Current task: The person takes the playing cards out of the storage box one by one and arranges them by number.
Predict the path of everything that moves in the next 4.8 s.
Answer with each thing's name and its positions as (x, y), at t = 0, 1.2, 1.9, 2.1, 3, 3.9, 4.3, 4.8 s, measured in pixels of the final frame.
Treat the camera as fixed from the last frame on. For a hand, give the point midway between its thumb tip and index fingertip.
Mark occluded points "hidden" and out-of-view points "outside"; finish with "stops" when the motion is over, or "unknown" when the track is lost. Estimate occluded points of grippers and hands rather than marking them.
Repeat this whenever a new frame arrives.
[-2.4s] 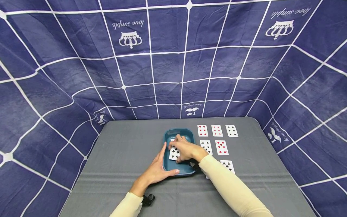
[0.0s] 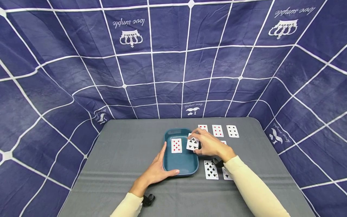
seven of clubs playing card: (193, 142) (226, 143) (238, 148) stops
right hand: (190, 146) (224, 148) (237, 154) (237, 154) (232, 149) (209, 145) (198, 146) (185, 146)

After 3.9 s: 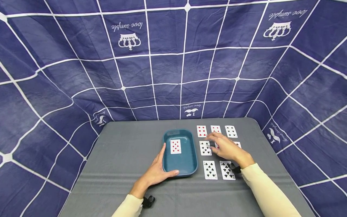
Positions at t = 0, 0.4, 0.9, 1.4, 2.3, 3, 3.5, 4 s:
right hand: (207, 145) (196, 146) (184, 147) (175, 145) (170, 150) (171, 152) stops

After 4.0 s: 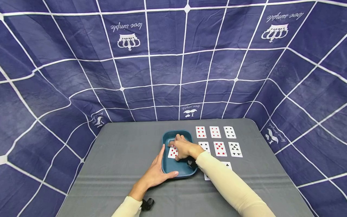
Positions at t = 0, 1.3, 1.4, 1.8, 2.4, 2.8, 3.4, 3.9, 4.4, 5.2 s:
eight of diamonds playing card: (173, 153) (182, 148) (183, 148) (184, 148) (191, 150) (196, 151) (202, 153) (210, 154) (219, 158) (236, 166)
right hand: (170, 156) (179, 150) (180, 150) (181, 151) (189, 153) (193, 154) (200, 156) (208, 157) (217, 161) (234, 170)

